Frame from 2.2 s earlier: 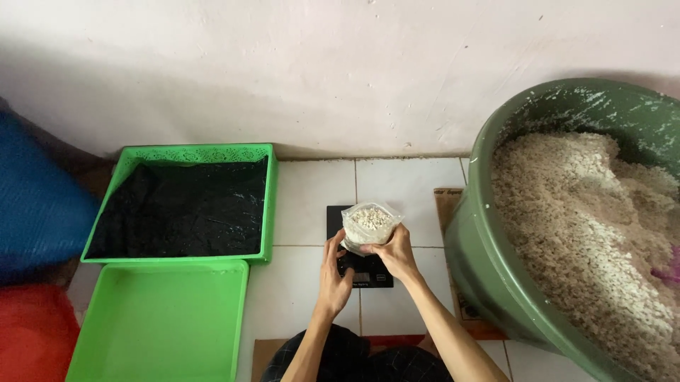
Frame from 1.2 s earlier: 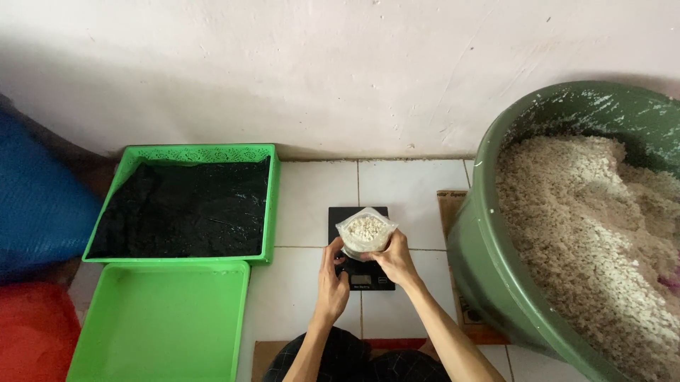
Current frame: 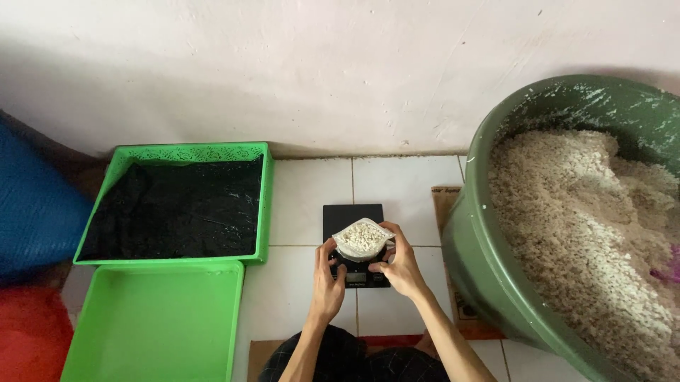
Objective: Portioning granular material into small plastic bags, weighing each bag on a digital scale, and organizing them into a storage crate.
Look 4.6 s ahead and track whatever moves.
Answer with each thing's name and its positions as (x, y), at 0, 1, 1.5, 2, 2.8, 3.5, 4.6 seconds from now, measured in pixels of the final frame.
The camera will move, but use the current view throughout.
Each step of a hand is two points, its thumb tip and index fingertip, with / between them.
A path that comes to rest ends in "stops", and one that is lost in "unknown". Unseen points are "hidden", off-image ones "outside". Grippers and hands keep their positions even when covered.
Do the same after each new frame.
clear plastic bag of white granules: (361, 240) (361, 235) (361, 235) (361, 235) (361, 235) (361, 235) (384, 219)
left hand: (343, 270)/(336, 240) (348, 227)/(343, 215) (622, 249)/outside outside outside outside (357, 244)/(363, 209)
right hand: (373, 273)/(378, 228) (408, 254)/(407, 242) outside outside outside outside (381, 249)/(389, 208)

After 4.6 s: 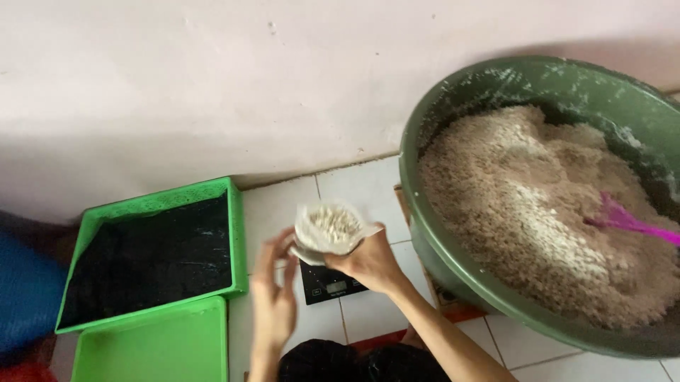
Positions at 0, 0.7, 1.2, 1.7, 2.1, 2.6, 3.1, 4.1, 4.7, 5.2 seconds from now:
clear plastic bag of white granules: (331, 232) (617, 110) (644, 113) (624, 113) (651, 110) (642, 117) (646, 117) (648, 118) (672, 112) (677, 118)
left hand: (296, 261)/(296, 229) (496, 190)/(503, 128) (555, 207)/(562, 172) (518, 112)/(535, 104) (514, 118)/(551, 144) (520, 125)/(533, 122) (522, 135)/(533, 134) (539, 129)/(518, 111) (555, 170)/(554, 122) (531, 146)/(536, 129)
right hand: (321, 261)/(325, 223) (562, 111)/(590, 117) (604, 133)/(646, 136) (619, 122)/(632, 121) (643, 129)/(644, 122) (637, 131)/(621, 136) (626, 136)/(640, 117) (604, 141)/(671, 97) (619, 125)/(650, 108) (658, 137)/(649, 136)

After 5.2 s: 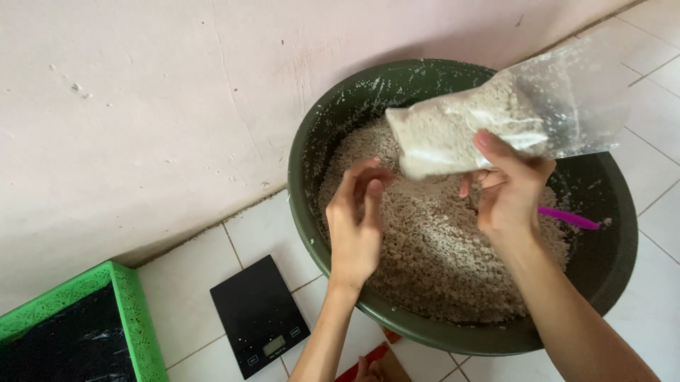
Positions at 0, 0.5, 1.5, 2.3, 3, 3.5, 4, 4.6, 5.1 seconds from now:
clear plastic bag of white granules: (501, 115) (476, 131) (490, 117) (488, 117) (489, 118) (492, 118) (487, 120) (493, 114) (495, 116)
left hand: (378, 182)/(381, 160) (339, 178)/(380, 154) (378, 177)/(391, 166) (368, 176)/(386, 167) (374, 194)/(377, 168) (389, 184)/(382, 194) (394, 198)/(389, 149) (395, 202)/(408, 189) (389, 196)/(400, 175)
right hand: (488, 142)/(482, 142) (478, 165)/(468, 136) (487, 143)/(481, 152) (483, 150)/(479, 160) (505, 140)/(491, 139) (522, 137)/(524, 153) (517, 135)/(518, 154) (507, 145)/(506, 130) (501, 145)/(522, 111)

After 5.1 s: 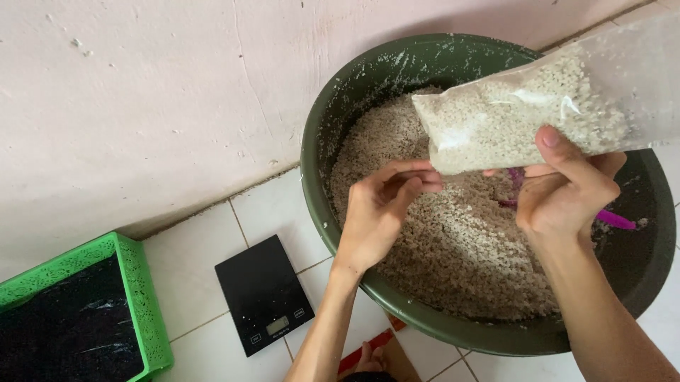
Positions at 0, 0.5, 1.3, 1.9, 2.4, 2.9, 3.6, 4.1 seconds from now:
clear plastic bag of white granules: (546, 106) (545, 108) (563, 106) (569, 104) (564, 108) (531, 138) (519, 160) (268, 346)
left hand: (418, 188)/(432, 165) (430, 186)/(430, 148) (429, 197)/(436, 165) (449, 204)/(456, 142) (437, 182)/(419, 150) (378, 180)/(434, 155) (411, 195)/(405, 177) (157, 346)/(142, 354)
right hand: (549, 139)/(580, 102) (549, 141)/(571, 104) (570, 135)/(564, 155) (573, 133)/(562, 150) (574, 140)/(586, 106) (517, 185)/(574, 87) (478, 196)/(476, 142) (346, 334)/(371, 215)

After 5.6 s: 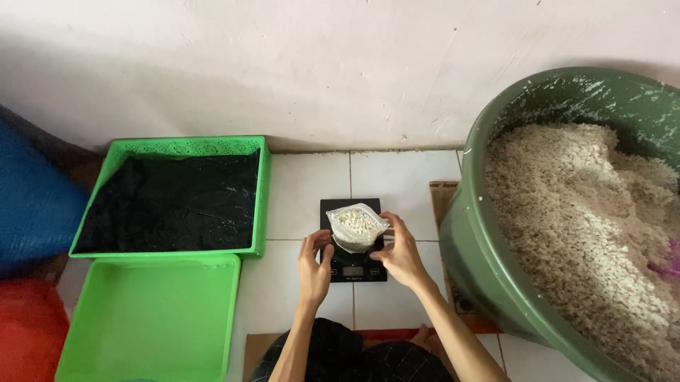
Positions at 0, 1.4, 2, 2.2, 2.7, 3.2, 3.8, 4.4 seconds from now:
clear plastic bag of white granules: (356, 227) (397, 221) (397, 221) (397, 221) (397, 221) (397, 221) (365, 229) (362, 232)
left hand: (332, 246)/(330, 232) outside outside outside outside (467, 233)/(475, 197) (342, 235)/(343, 218) (344, 221)/(341, 223)
right hand: (370, 254)/(381, 214) outside outside outside outside (489, 242)/(493, 198) (383, 230)/(388, 222) (385, 220)/(384, 220)

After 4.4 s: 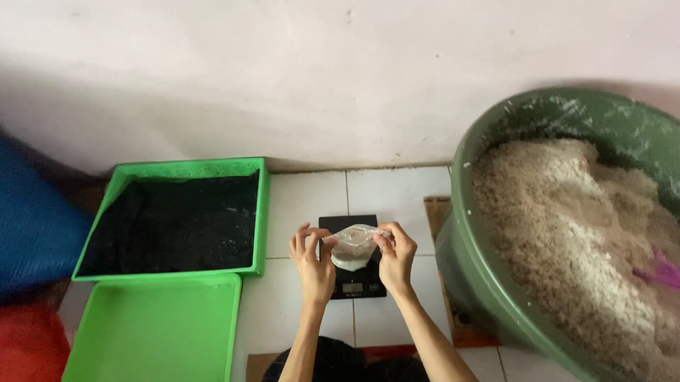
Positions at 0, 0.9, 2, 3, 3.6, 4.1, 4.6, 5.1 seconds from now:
left hand: (335, 237)/(333, 239) (338, 244)/(338, 238) (337, 245)/(340, 242) (346, 240)/(344, 240) (350, 244)/(346, 242) (346, 246)/(345, 245) (330, 246)/(330, 249) (338, 248)/(335, 249)
right hand: (375, 235)/(374, 236) (370, 240)/(369, 238) (372, 232)/(367, 241) (361, 237)/(359, 240) (357, 240)/(359, 245) (351, 244)/(355, 246) (371, 244)/(374, 234) (370, 239)/(377, 243)

